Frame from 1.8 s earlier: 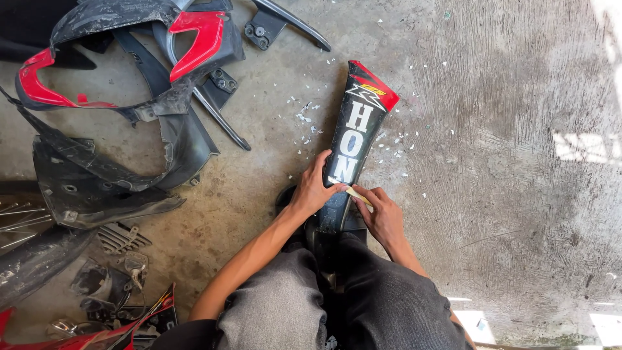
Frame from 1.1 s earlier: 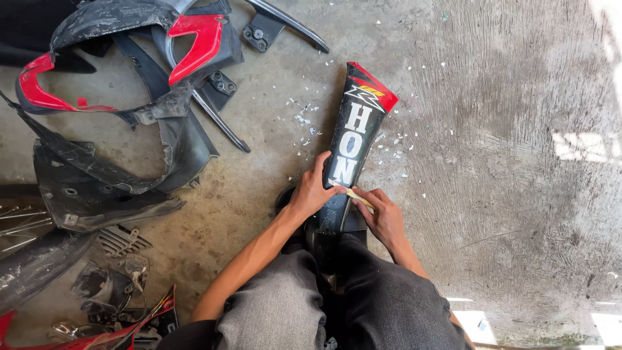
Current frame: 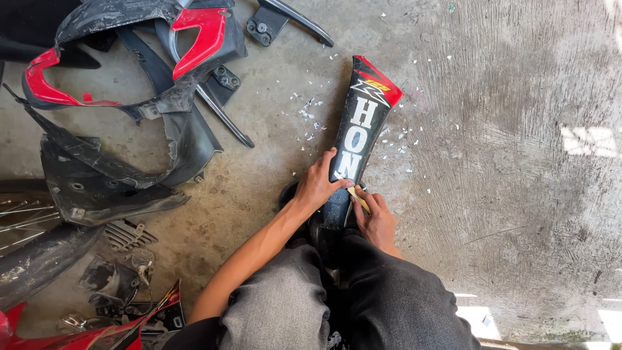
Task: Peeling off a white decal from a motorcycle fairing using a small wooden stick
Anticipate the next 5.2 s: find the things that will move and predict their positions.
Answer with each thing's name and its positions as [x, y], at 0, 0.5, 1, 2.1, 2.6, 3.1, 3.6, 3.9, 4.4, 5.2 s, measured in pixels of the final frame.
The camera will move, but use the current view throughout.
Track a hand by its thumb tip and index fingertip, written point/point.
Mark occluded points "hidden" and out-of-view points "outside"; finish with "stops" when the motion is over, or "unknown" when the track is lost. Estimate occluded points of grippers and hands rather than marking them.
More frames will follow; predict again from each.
small pale stick-like scraper knife: [359, 198] [357, 192] [359, 193] [376, 187] [371, 188] [358, 187] [361, 184] [361, 186] [361, 189] [360, 181]
left hand: [352, 183]/[336, 152] [352, 180]/[334, 153] [350, 183]/[332, 154] [343, 177]/[338, 149] [329, 170]/[312, 143] [359, 187]/[332, 144] [358, 183]/[332, 146] stops
right hand: [353, 200]/[355, 192] [359, 195]/[354, 187] [358, 197]/[355, 186] [382, 190]/[373, 184] [367, 189]/[367, 182] [362, 189]/[359, 187] [359, 189]/[360, 188] [358, 190]/[357, 191] [356, 192]/[355, 188] [362, 186]/[362, 185]

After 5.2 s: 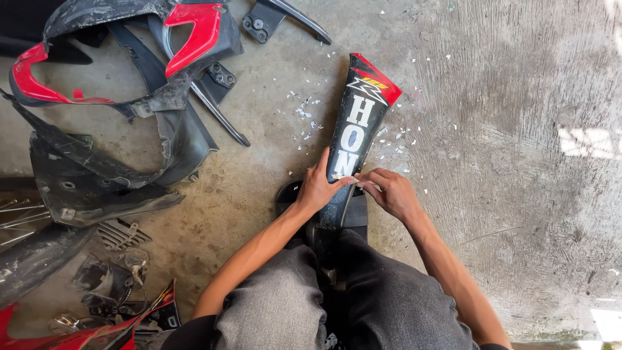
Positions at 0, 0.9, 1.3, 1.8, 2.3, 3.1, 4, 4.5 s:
small pale stick-like scraper knife: [360, 180] [365, 184] [358, 182] [359, 185] [358, 191] [359, 186] [358, 192] [362, 187]
right hand: [362, 185]/[362, 184] [362, 187]/[361, 182] [359, 187]/[359, 188] [356, 189]/[356, 188] [352, 192]/[352, 190] [354, 188]/[354, 186] [348, 190]/[349, 189] [352, 187]/[352, 184]

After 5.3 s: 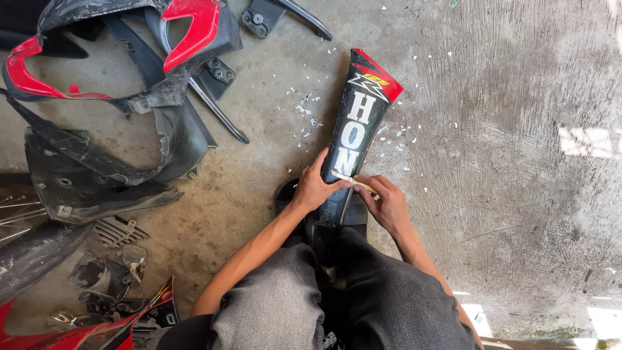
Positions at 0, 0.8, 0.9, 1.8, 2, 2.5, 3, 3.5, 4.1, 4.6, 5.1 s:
small pale stick-like scraper knife: [360, 184] [366, 186] [367, 186] [364, 182] [362, 180] [361, 177] [362, 179] [360, 173] [368, 164] [373, 170] [361, 172]
left hand: [355, 186]/[332, 148] [360, 178]/[335, 145] [360, 177]/[335, 146] [357, 176]/[333, 148] [356, 174]/[332, 149] [354, 171]/[330, 149] [356, 178]/[330, 149] [354, 174]/[331, 150] [347, 180]/[333, 145] [343, 166]/[340, 171] [336, 161]/[337, 165]
right hand: [356, 188]/[354, 180] [358, 187]/[358, 185] [357, 186]/[357, 184] [357, 184]/[358, 182] [358, 183]/[359, 181] [359, 179]/[360, 178] [357, 183]/[358, 180] [359, 175]/[360, 175] [367, 166]/[363, 161] [377, 174]/[372, 166] [364, 177]/[357, 170]

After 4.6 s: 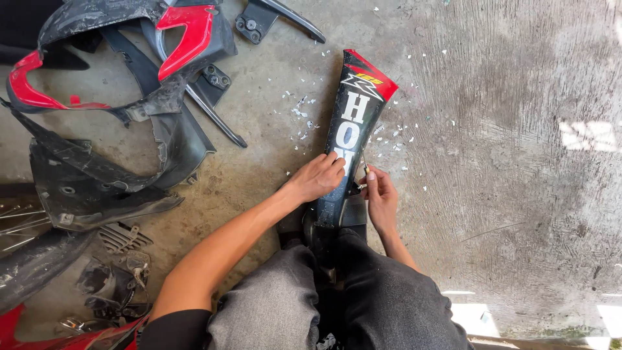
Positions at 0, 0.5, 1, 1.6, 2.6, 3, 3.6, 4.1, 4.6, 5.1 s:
right hand: [371, 175]/[367, 167] [358, 179]/[351, 171] stops

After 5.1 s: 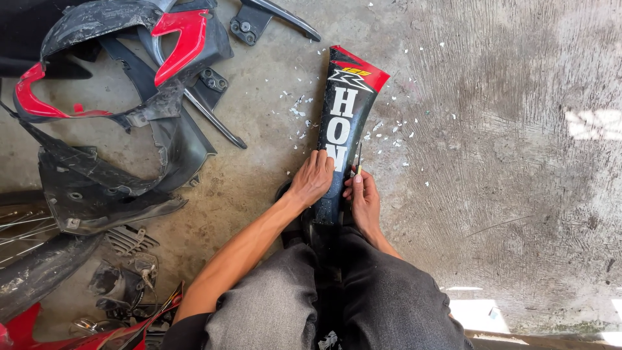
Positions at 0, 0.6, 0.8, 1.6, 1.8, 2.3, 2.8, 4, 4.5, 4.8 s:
small pale stick-like scraper knife: [360, 169] [359, 174] [360, 173] [360, 173] [360, 174] [361, 173] [350, 176] [343, 173] stops
left hand: [334, 164]/[326, 167] [328, 162]/[328, 153] [334, 171]/[330, 170] [331, 163]/[325, 168] [331, 163]/[325, 168] [307, 156]/[303, 150] [337, 180]/[310, 145] [343, 176]/[316, 147] stops
right hand: [358, 177]/[352, 169] [344, 181]/[353, 170] [346, 181]/[353, 169] stops

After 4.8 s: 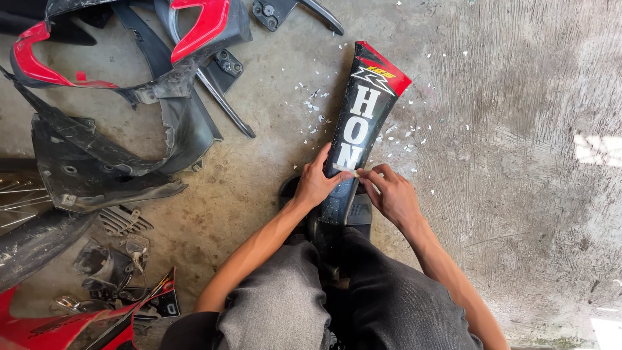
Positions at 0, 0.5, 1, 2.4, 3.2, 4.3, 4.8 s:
left hand: [355, 174]/[334, 142] [358, 177]/[334, 143] [359, 176]/[334, 145] [359, 173]/[335, 146] [358, 177]/[336, 144] [341, 147]/[337, 146] [341, 164]/[339, 167]
right hand: [365, 179]/[361, 178] [366, 181]/[364, 179] [369, 183]/[368, 184] [367, 181]/[367, 181] [373, 173]/[368, 176] [341, 195]/[371, 173] [341, 195]/[372, 172]

